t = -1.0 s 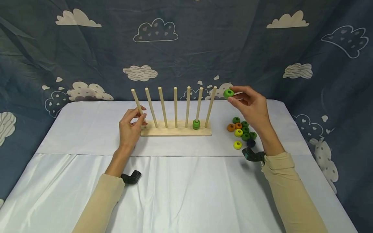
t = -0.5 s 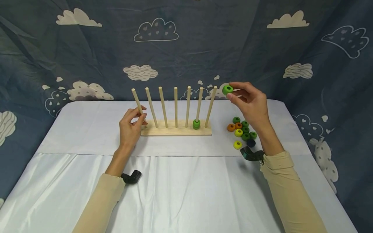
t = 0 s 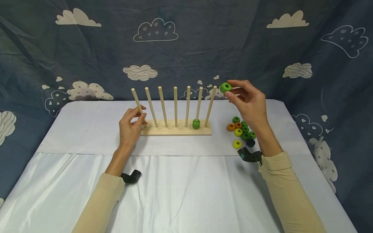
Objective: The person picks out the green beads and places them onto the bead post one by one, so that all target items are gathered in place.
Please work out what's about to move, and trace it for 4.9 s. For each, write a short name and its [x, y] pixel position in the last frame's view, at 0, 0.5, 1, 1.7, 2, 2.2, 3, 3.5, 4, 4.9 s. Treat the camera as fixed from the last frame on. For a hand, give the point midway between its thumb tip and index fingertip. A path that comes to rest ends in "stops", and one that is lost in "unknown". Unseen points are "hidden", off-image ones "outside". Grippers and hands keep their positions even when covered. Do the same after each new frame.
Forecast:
green wooden bead: [226, 88] [221, 84] [213, 83] [206, 86] [205, 86] [204, 85] [197, 119] stops
right hand: [235, 88] [230, 85] [223, 84] [217, 87] [215, 87] [214, 87] [213, 91] [222, 91] [231, 95] [245, 104]

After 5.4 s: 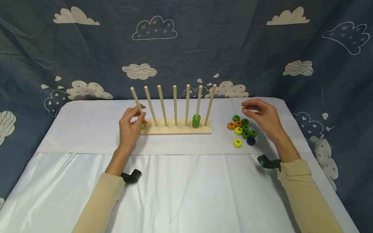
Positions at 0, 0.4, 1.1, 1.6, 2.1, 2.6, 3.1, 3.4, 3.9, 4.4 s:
green wooden bead: [245, 122] [245, 122] [245, 122] [245, 122] [245, 122] [245, 122] [245, 122] [245, 121] [245, 117] [245, 113]
right hand: [250, 107] [252, 110] [255, 115] [255, 119] [254, 120] [254, 121] [253, 120] [253, 118] [253, 114] [252, 110]

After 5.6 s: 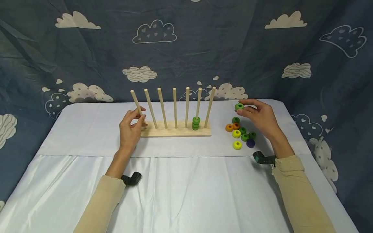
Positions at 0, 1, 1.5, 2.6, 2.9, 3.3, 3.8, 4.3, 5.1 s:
green wooden bead: [239, 107] [234, 99] [232, 95] [223, 85] [220, 84] [215, 82] [208, 84] [203, 86] [200, 92]
right hand: [246, 106] [242, 99] [240, 94] [233, 85] [231, 83] [225, 82] [219, 84] [214, 86] [210, 92]

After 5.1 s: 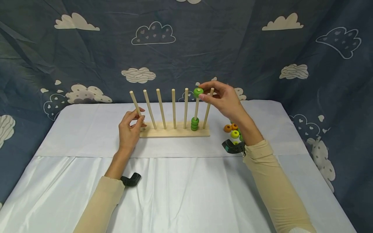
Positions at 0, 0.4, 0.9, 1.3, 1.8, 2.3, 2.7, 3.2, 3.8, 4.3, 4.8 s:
green wooden bead: [198, 93] [195, 117] stops
right hand: [208, 92] [210, 94] [219, 98] [227, 101] [235, 105] [241, 111] [245, 116] [248, 120] [253, 126] [257, 126] [258, 133]

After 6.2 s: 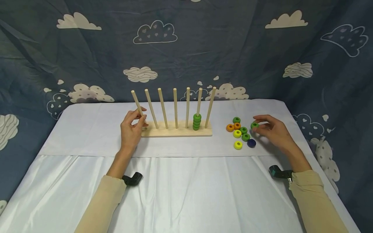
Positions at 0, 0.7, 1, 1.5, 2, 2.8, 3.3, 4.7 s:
green wooden bead: [255, 126] [250, 122] [250, 120] [248, 114] [244, 109] [236, 103] [234, 100] [222, 88]
right hand: [260, 122] [258, 119] [256, 118] [254, 113] [251, 108] [243, 102] [242, 99] [231, 88]

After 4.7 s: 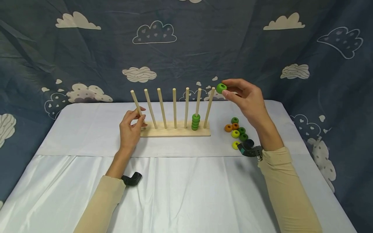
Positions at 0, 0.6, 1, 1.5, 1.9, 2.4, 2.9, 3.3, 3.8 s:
green wooden bead: [221, 88] [212, 85] [206, 85] [200, 89] [200, 91] [197, 113] stops
right hand: [229, 89] [222, 85] [215, 86] [210, 89] [209, 91] [210, 93] [218, 95] [225, 99] [232, 104]

